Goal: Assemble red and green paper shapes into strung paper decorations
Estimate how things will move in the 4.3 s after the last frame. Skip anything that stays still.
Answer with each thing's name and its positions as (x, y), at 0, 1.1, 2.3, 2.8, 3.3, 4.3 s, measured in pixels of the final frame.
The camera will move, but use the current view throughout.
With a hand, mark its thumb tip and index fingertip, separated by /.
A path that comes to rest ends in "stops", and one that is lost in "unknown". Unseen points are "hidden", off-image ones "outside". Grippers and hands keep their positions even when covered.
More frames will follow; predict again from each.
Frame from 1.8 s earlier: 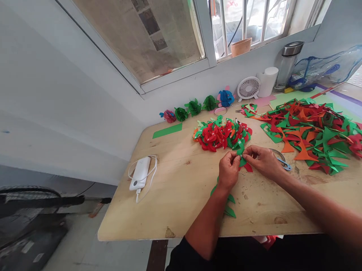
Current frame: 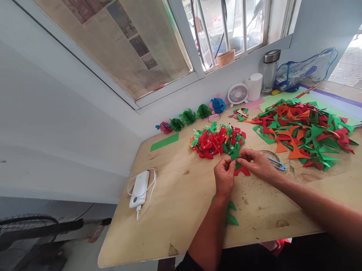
right hand: (238, 160)/(239, 163) (260, 146)/(257, 148) (257, 150)/(257, 151) (253, 148)/(254, 150) (235, 159)/(237, 163) (237, 160)/(239, 163)

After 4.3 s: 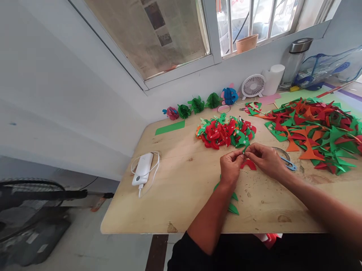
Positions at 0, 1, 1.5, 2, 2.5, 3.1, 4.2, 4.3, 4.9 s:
left hand: (247, 154)/(247, 150) (248, 155)/(249, 152) (247, 155)/(248, 152) (244, 155)/(246, 150) (247, 153)/(246, 151) (244, 155)/(244, 155) (249, 154)/(246, 159) (249, 154)/(246, 158) (238, 150)/(233, 146)

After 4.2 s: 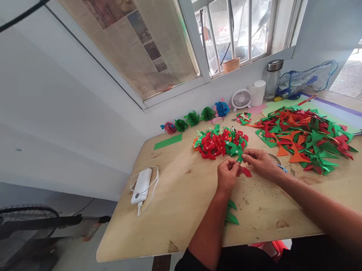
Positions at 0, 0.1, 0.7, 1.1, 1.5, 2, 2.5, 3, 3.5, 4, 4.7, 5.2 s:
green wavy paper shape: (239, 157) (239, 156) (235, 155) (232, 156) (228, 159) (224, 160) (228, 160) (238, 161) stops
left hand: (242, 161)/(240, 166) (241, 161)/(240, 166) (231, 158)/(227, 154) (232, 157)/(225, 154) (229, 157)/(226, 154) (224, 156)/(223, 154) (229, 157)/(229, 155) (244, 165)/(243, 161) (245, 167)/(245, 166) (247, 166)/(246, 162) (246, 165)/(247, 160) (240, 165)/(243, 158)
right hand: (241, 156)/(245, 163) (241, 156)/(245, 163) (241, 159)/(244, 164) (239, 162)/(242, 166) (238, 163)/(239, 165) (244, 170)/(244, 169) (248, 162)/(252, 165) (240, 161)/(243, 164) (240, 162)/(242, 166) (241, 159)/(243, 165) (240, 160)/(242, 166) (243, 159)/(242, 163)

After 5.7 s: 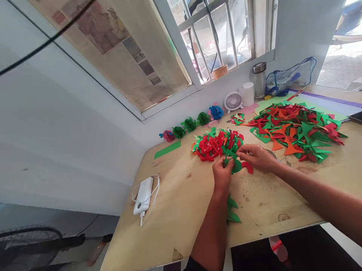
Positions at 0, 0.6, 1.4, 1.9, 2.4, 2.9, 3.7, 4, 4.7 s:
green wavy paper shape: (232, 160) (224, 160) (244, 163) (242, 165) hidden hidden (261, 183) (251, 181) (251, 181)
small blue-handled snips: (273, 160) (273, 160) (273, 160) (260, 157) (272, 147) (309, 147) (291, 134) (285, 132) (275, 106)
thin white tape roll: (270, 155) (270, 155) (270, 155) (270, 155) (270, 155) (277, 160) (263, 149) (256, 147) (242, 142)
left hand: (235, 159)/(235, 162) (225, 156)/(225, 157) (242, 164)/(245, 166) (241, 163)/(242, 168) unknown
right hand: (238, 154)/(239, 159) (241, 164)/(247, 165) (257, 136)/(257, 139) (259, 157)/(261, 156) (264, 149)/(264, 144) (275, 136)/(273, 136) (270, 143)/(268, 145) (266, 146)/(270, 148) (256, 130)/(258, 136)

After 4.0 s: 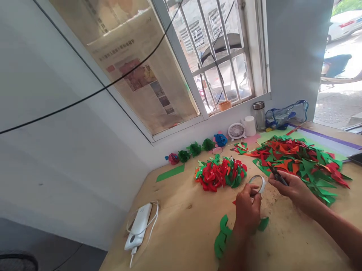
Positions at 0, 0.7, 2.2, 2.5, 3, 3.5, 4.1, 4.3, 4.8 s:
small blue-handled snips: (278, 177) (264, 157) (244, 165) (247, 167) stops
thin white tape roll: (256, 185) (245, 183) (237, 178) (237, 179) (239, 180) stops
left hand: (259, 197)/(261, 190) (248, 184)/(246, 178) (238, 180)/(238, 178) (239, 181)/(238, 178) (241, 181)/(240, 179) (241, 182)/(240, 179) (241, 182)/(240, 179) (241, 182)/(240, 179) (243, 182)/(242, 185)
right hand: (268, 182)/(272, 184) (257, 166)/(259, 171) (250, 167)/(249, 180) (248, 169)/(248, 182) (249, 168)/(245, 180) (248, 169)/(245, 181) (248, 169)/(246, 181) (248, 169)/(247, 182) (247, 174)/(248, 185)

